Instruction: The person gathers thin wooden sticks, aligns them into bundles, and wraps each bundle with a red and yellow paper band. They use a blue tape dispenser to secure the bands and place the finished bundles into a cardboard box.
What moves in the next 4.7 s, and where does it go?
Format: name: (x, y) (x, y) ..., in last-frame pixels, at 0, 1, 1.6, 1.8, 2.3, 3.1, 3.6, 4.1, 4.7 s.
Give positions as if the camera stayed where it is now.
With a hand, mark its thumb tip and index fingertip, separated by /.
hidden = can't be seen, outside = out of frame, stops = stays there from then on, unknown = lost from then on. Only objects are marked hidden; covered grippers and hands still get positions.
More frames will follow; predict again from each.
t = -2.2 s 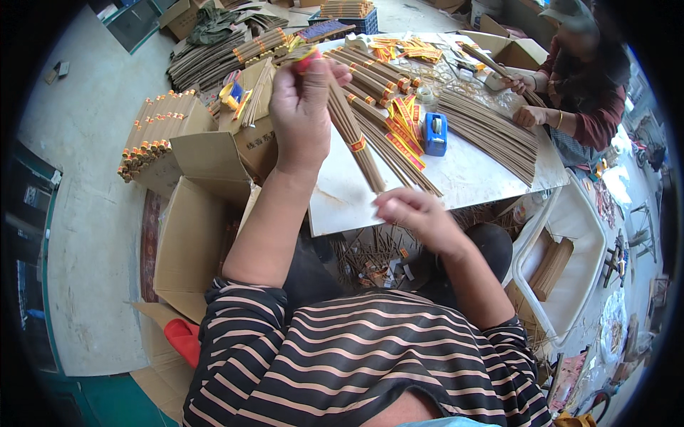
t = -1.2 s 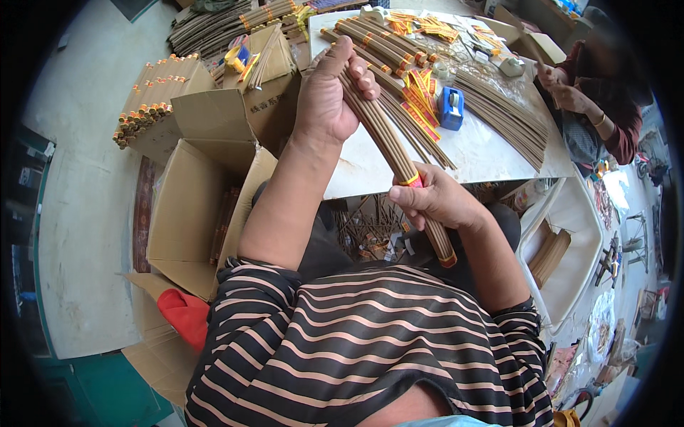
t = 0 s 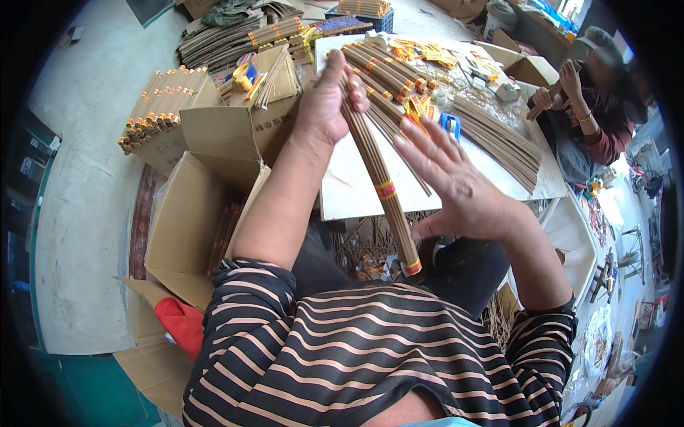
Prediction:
banded bundle of wooden sticks: (383, 181) (395, 165) (385, 137) (380, 141) (382, 162) (389, 118) (393, 118) (410, 132) (348, 277)
left hand: (332, 52)/(347, 73) (405, 79)/(399, 77) (413, 78)/(390, 71) (398, 75)/(382, 63) (383, 60)/(373, 53) (432, 98)/(403, 69) (427, 105)/(409, 108) (427, 142)/(415, 129) (420, 201)/(422, 226)
right hand: (422, 237)/(393, 143) (365, 177)/(379, 180) (360, 153)/(366, 143) (354, 154)/(358, 141) (354, 171)/(365, 168) (363, 145)/(366, 126) (361, 148)/(364, 128) (424, 135)/(442, 108) (421, 181)/(416, 196)

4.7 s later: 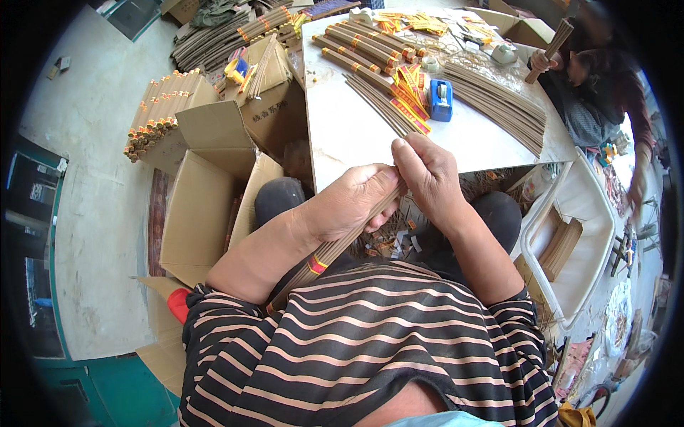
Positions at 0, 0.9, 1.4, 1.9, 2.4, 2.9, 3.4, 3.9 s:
banded bundle of wooden sticks: (328, 252) (332, 231) (322, 217) (329, 224) (338, 229) (340, 226) (338, 229) (353, 220)
red and yellow paper band: hidden hidden (406, 87) (373, 192) (372, 193) (372, 189) (368, 184) (375, 183)
left hand: (395, 166)/(404, 194) (366, 174)/(376, 200) (350, 166)/(361, 189) (352, 175)/(367, 194) (357, 185)/(376, 199) (356, 181)/(375, 205) (352, 180)/(371, 204) (365, 186)/(378, 192)
right hand: (396, 146)/(396, 163) (389, 141)/(387, 141) (402, 90)/(406, 89) (367, 178)/(374, 185) (367, 184)/(378, 194) (365, 185)/(379, 192) (367, 191)/(384, 195) (376, 194)/(384, 196)

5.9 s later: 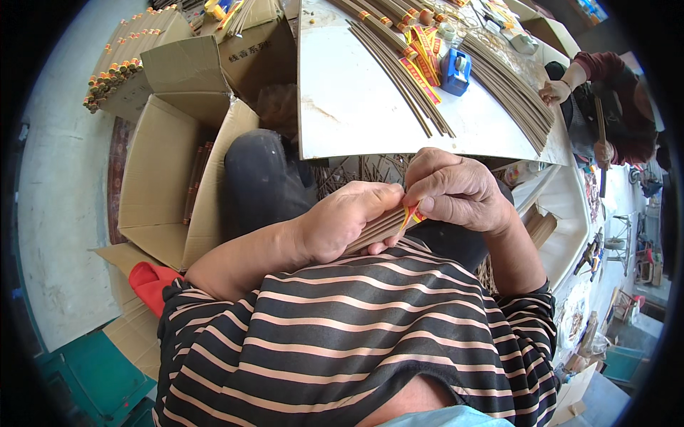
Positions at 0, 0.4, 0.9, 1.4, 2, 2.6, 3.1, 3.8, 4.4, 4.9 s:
banded bundle of wooden sticks: (361, 239) (366, 244) (365, 217) (349, 229) (362, 237) (361, 209) (347, 231) (350, 234) (350, 218) (377, 138)
red and yellow paper band: (411, 215) (421, 233) (402, 174) (398, 177) (425, 223) (405, 156) (408, 166) (425, 163) (424, 167) (437, 65)
left hand: (396, 187)/(411, 220) (412, 198)/(420, 225) (393, 172)/(400, 188) (383, 161)/(399, 190) (418, 185)/(416, 224) (398, 153)/(406, 173) (395, 149)/(409, 181) (416, 163)/(426, 176) (428, 167)/(424, 183) (434, 55)/(433, 77)
right hand: (421, 212)/(409, 203) (432, 224)/(423, 225) (395, 198)/(409, 191) (399, 188)/(414, 188) (431, 144)/(430, 131) (402, 172)/(414, 178) (406, 182)/(421, 178) (419, 184)/(427, 157) (447, 148)/(438, 135) (445, 76)/(452, 83)

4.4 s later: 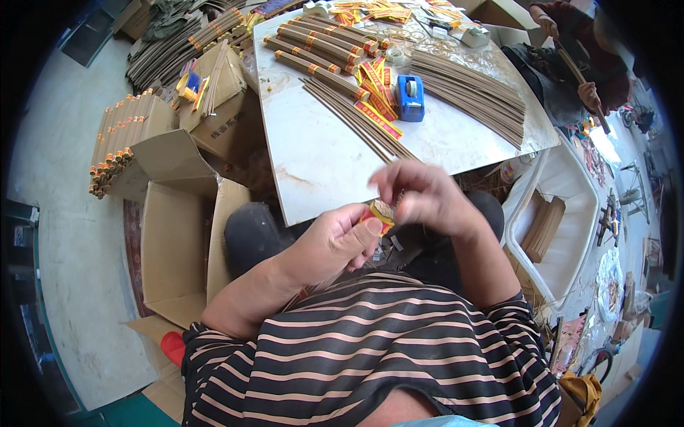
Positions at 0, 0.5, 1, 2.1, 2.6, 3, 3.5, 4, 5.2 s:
banded bundle of wooden sticks: (318, 280) (334, 201) (363, 191) (393, 169) (394, 169) (363, 163) (311, 267) (306, 289) (312, 284)
red and yellow paper band: (377, 219) (375, 109) (411, 104) (417, 91) (418, 91) (412, 75) (376, 164) (375, 186) (374, 185)
blue tape dispenser: (410, 97) (412, 100) (427, 128) stops
piece of clear tape: hidden hidden hidden (440, 147) (444, 152) (465, 140) (392, 180) (385, 202) (380, 191)
left hand: (377, 220)/(384, 231) (369, 100)/(376, 122) (412, 99)/(413, 118) (421, 88)/(425, 103) (423, 89)/(426, 104) (414, 68)/(411, 88) (390, 181)/(385, 186) (387, 212)/(388, 204) (385, 209)/(382, 201)
right hand: (390, 197)/(388, 182) (404, 105)/(414, 109) (432, 132)/(434, 134) (443, 150)/(443, 159) (442, 152)/(443, 160) (474, 133)/(469, 141) (397, 193)/(403, 196) (388, 214)/(393, 213) (380, 196)/(396, 201)

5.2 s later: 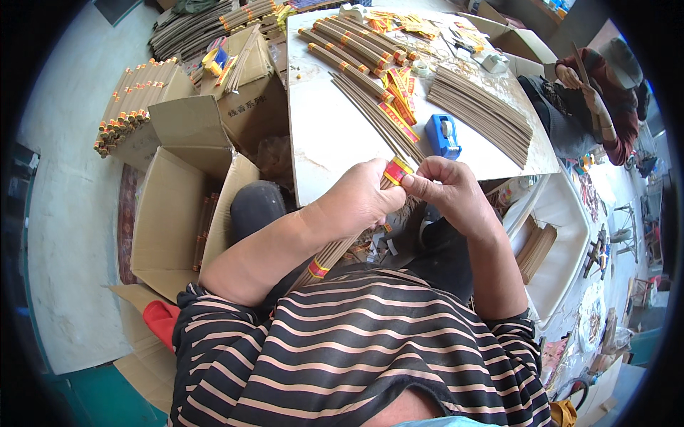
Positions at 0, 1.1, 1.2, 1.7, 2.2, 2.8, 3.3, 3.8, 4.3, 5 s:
banded bundle of wooden sticks: (325, 259) (348, 259) (351, 257) (358, 254) (371, 240) (373, 240) (395, 170) (387, 160) (372, 170) (230, 136)
red and yellow paper band: (397, 172) (411, 194) (412, 194) (414, 199) (413, 200) (408, 202) (419, 60) (351, 57) (324, 55) hidden
left hand: (405, 194)/(401, 188) (404, 175)/(415, 164) (407, 178)/(420, 165) (410, 176)/(426, 165) (408, 171)/(430, 159) (406, 177)/(429, 160) (400, 45)/(433, 66) (380, 55)/(385, 70) (359, 54)/(359, 66) (179, 85)/(200, 90)
right hand: (403, 181)/(414, 189) (411, 208)/(427, 197) (414, 208)/(428, 197) (418, 211)/(428, 195) (420, 205)/(406, 185) (421, 189)/(399, 187) (363, 212)/(344, 184) (365, 169)/(387, 165) (351, 186)/(364, 184) (328, 176)/(325, 163)

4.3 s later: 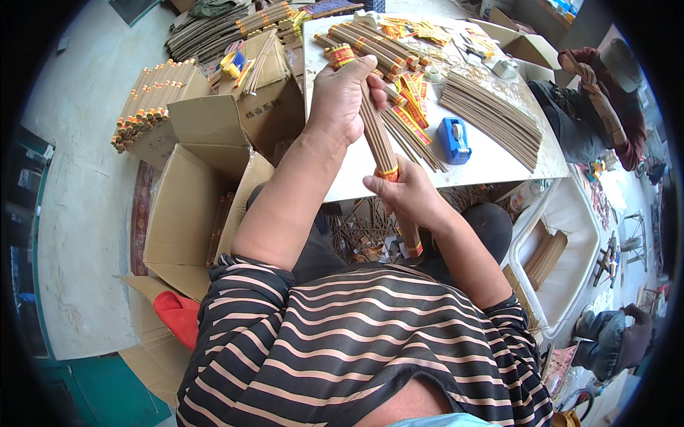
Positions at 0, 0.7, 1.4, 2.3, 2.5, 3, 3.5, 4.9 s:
banded bundle of wooden sticks: (385, 165) (251, 130) (240, 226) hidden hidden hidden hidden hidden
bunch of loose wooden sticks: hidden hidden hidden hidden hidden (486, 129) (486, 128) (403, 123)
left hand: (373, 56)/(373, 68) (204, 81)/(223, 87) (247, 210)/(246, 207) (254, 249)/(254, 249) (230, 225)/(232, 226) (276, 118)/(280, 116) (371, 99)/(376, 101) (382, 89)/(398, 86)
right hand: (365, 181)/(377, 180) (343, 170)/(341, 160) (346, 172)/(355, 173) (404, 151)/(407, 152) (450, 149)/(456, 146) (497, 151)/(504, 131) (501, 146)/(501, 136) (414, 153)/(418, 156)

